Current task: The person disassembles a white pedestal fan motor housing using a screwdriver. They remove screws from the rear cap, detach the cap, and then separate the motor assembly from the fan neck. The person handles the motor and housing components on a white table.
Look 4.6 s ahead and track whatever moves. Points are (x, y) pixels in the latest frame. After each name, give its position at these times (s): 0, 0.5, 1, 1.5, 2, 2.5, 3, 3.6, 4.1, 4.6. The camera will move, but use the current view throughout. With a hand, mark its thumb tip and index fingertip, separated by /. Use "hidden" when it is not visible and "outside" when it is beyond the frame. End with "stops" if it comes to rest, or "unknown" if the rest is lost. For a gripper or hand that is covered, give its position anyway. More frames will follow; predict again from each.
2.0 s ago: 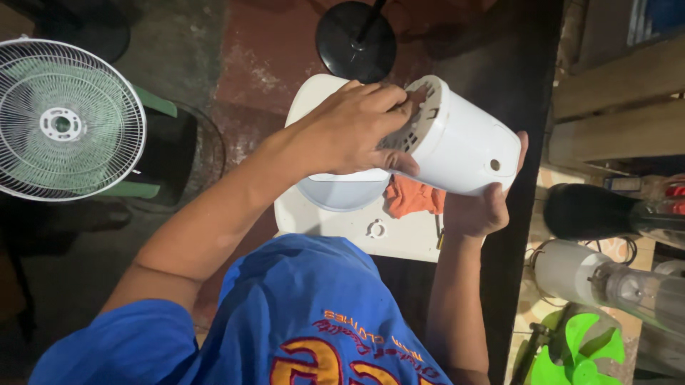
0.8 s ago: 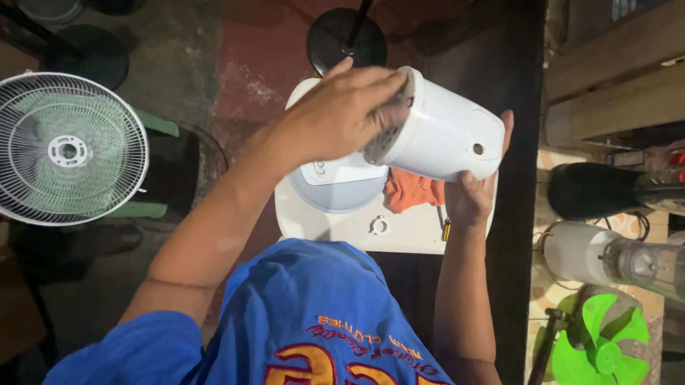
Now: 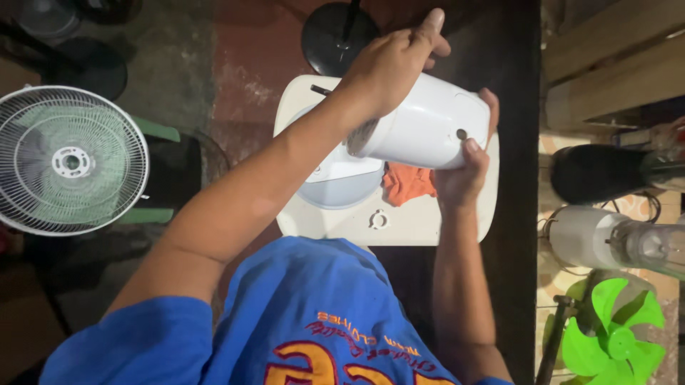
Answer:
white fan motor housing: (425, 124) (413, 114) (413, 118) (414, 120) (411, 121) (412, 118) (415, 121) (423, 118) (423, 119) (426, 123)
left hand: (434, 16)/(441, 52) (265, 85)/(283, 83) (331, 100)/(354, 73) (330, 103)/(363, 76) (345, 95)/(360, 92) (347, 104)/(364, 95) (354, 101)/(366, 97) (354, 107)/(373, 102) (353, 104)/(368, 84) (358, 116)/(369, 116)
right hand: (471, 148)/(484, 96) (502, 130)/(477, 88) (486, 117)/(460, 91) (483, 120)/(462, 96) (483, 115)/(457, 93) (485, 111)/(460, 92) (486, 120)/(459, 100) (496, 110)/(467, 91) (499, 111)/(470, 91) (505, 124)/(483, 98)

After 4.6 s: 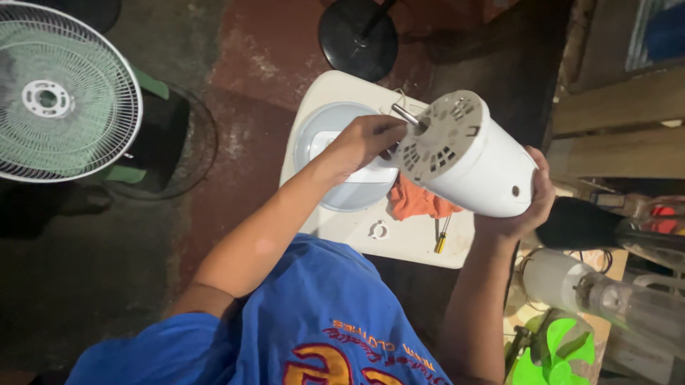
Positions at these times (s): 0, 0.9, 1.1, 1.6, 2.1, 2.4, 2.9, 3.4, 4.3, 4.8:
white fan motor housing: (469, 156) (471, 150) (470, 152) (467, 149) (454, 142) (460, 143) (473, 195) (509, 284) (449, 362) (424, 345)
left hand: (403, 132)/(411, 133) (410, 132)/(420, 131) (411, 134)/(421, 130) (396, 150)/(413, 111) (399, 176)/(395, 135) (397, 181)/(398, 148) (421, 243)/(431, 210) (492, 232)/(517, 216) (478, 326)/(473, 323) (454, 335)/(452, 308)
right hand: (547, 178)/(530, 147) (547, 164)/(525, 141) (545, 165)/(522, 141) (545, 160)/(526, 139) (529, 153)/(510, 132) (533, 151)/(511, 131) (533, 200)/(526, 186) (590, 304)/(580, 288) (418, 367)/outside (389, 340)/outside

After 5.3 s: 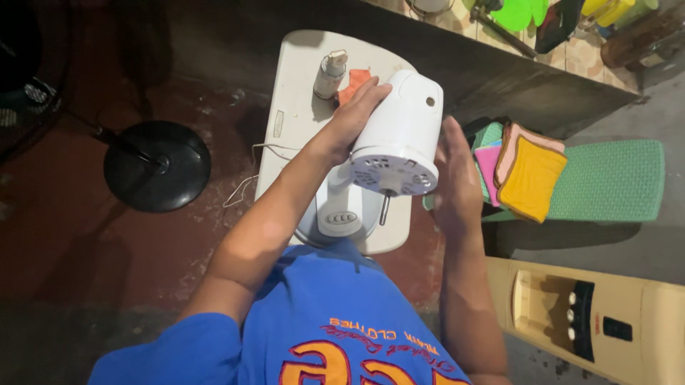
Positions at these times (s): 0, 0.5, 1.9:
left hand: (386, 84)/(378, 78) (383, 87)/(389, 80) (400, 87)/(405, 84)
right hand: (449, 156)/(447, 114) (440, 134)/(436, 108) (445, 154)/(447, 115)

